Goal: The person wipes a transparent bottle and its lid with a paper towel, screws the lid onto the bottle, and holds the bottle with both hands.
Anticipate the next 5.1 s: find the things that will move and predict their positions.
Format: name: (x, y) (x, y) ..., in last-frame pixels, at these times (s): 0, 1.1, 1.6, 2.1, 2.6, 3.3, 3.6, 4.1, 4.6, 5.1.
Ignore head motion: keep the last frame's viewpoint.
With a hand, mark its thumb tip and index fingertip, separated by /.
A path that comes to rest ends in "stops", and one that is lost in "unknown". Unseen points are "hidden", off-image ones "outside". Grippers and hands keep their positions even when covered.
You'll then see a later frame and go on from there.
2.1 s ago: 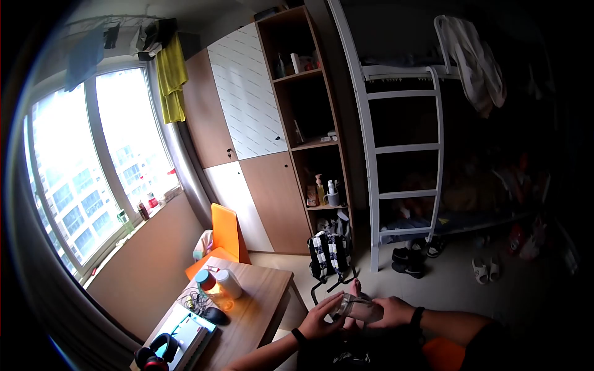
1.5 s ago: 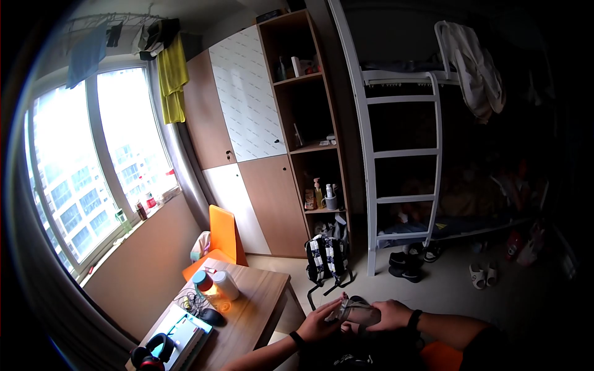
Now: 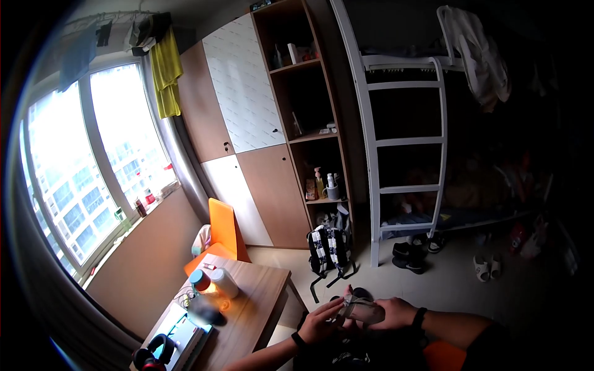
white paper towel: (341, 314) (348, 309) (339, 309) (339, 310) (339, 310) (342, 296) (330, 312) (335, 303) (334, 303) (331, 309)
left hand: (342, 321)/(344, 303) (345, 322)/(347, 309) (341, 318)/(341, 302) (339, 317)/(342, 302) (337, 314)/(342, 301) (334, 304)/(341, 298) (325, 314)/(333, 306) (323, 309)/(333, 299) stops

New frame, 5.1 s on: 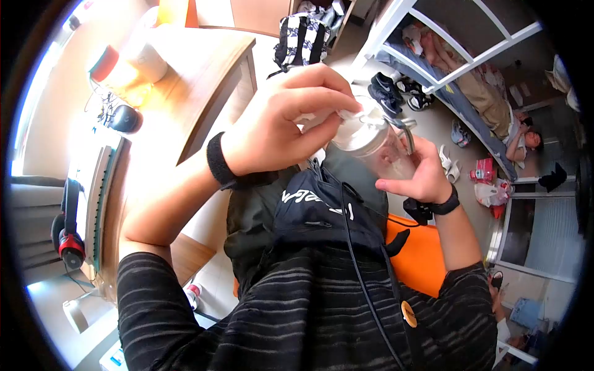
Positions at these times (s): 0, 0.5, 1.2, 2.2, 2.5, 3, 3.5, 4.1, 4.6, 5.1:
transparent bottle with lid and strap: (378, 146) (370, 142) (365, 146) (355, 150) (352, 150) (354, 151) (351, 152) (354, 154) (348, 159) (355, 147)
white paper towel: (342, 119) (317, 118) (318, 120) (328, 145) (326, 146) (330, 146) (312, 141) (320, 143) (321, 146) (323, 135)
left hand: (329, 116)/(358, 111) (314, 117)/(333, 107) (311, 126)/(323, 118) (331, 147)/(344, 145) (331, 147)/(343, 142) (333, 147)/(345, 144) (312, 145)/(322, 137) (313, 143)/(326, 135) (319, 148)/(332, 141) (325, 132)/(337, 120)
right hand: (380, 188)/(379, 130) (379, 177)/(378, 125) (375, 181)/(374, 141) (368, 177)/(364, 129) (367, 176)/(365, 131) (365, 179)/(364, 138) (365, 178)/(363, 147) (363, 186)/(364, 151) (358, 189)/(361, 153) (359, 180)/(362, 133)

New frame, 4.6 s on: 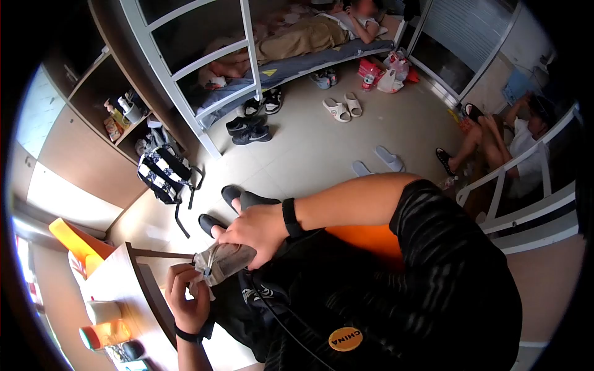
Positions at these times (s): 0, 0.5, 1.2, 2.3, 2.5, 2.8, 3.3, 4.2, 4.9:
transparent bottle with lid and strap: (225, 261) (214, 255) (210, 256) (208, 273) (210, 268) (208, 274) (213, 260) (211, 242) (204, 235)
white paper towel: (196, 284) (187, 280) (190, 273) (191, 283) (193, 281) (193, 282) (191, 274) (150, 293) hidden
left hand: (198, 284)/(196, 276) (187, 277)/(180, 268) (189, 283)/(180, 276) (188, 293)/(180, 284) (187, 289)/(179, 280) (189, 290)/(179, 282) (187, 285)/(181, 277) (158, 292)/(148, 282) (210, 292)/(183, 260)
right hand: (252, 267)/(229, 244) (239, 268)/(208, 242) (230, 262)/(199, 240) (230, 281)/(191, 257) (233, 276)/(194, 254) (235, 281)/(183, 254) (235, 271)/(198, 249) (225, 260)/(206, 239) (206, 236)/(194, 214)

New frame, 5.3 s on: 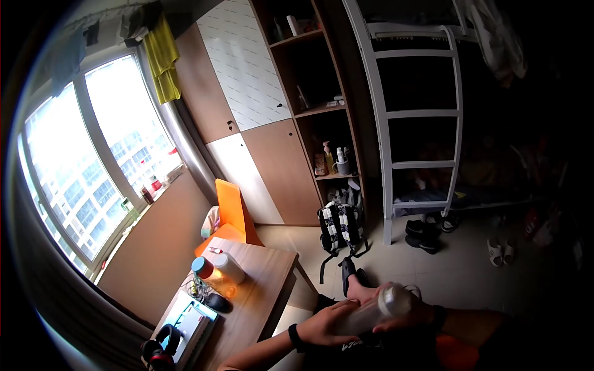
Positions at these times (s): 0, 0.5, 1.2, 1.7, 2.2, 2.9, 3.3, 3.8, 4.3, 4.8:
transparent bottle with lid and strap: (373, 313) (368, 304) (360, 315) (376, 267) (370, 269) (389, 252) (366, 278) (361, 291) (352, 299) (362, 294)
white paper towel: hidden hidden hidden hidden (387, 280) (402, 271) (362, 277) (347, 273) (348, 294) (351, 291)
left hand: (354, 338)/(362, 309) (350, 321)/(350, 298) (357, 322)/(364, 308) (397, 299)/(405, 275) (396, 301)/(387, 273) (406, 299)/(414, 277) (368, 306)/(375, 282) (347, 298)/(352, 279) (342, 309)/(350, 301) (348, 308)/(359, 298)
right hand: (374, 332)/(368, 296) (389, 313)/(383, 284) (377, 299)/(370, 303) (402, 263)/(382, 273) (395, 272)/(376, 285) (411, 260)/(389, 272) (395, 280)/(377, 283) (385, 289)/(375, 287) (369, 301)/(368, 290) (377, 302)/(377, 284)

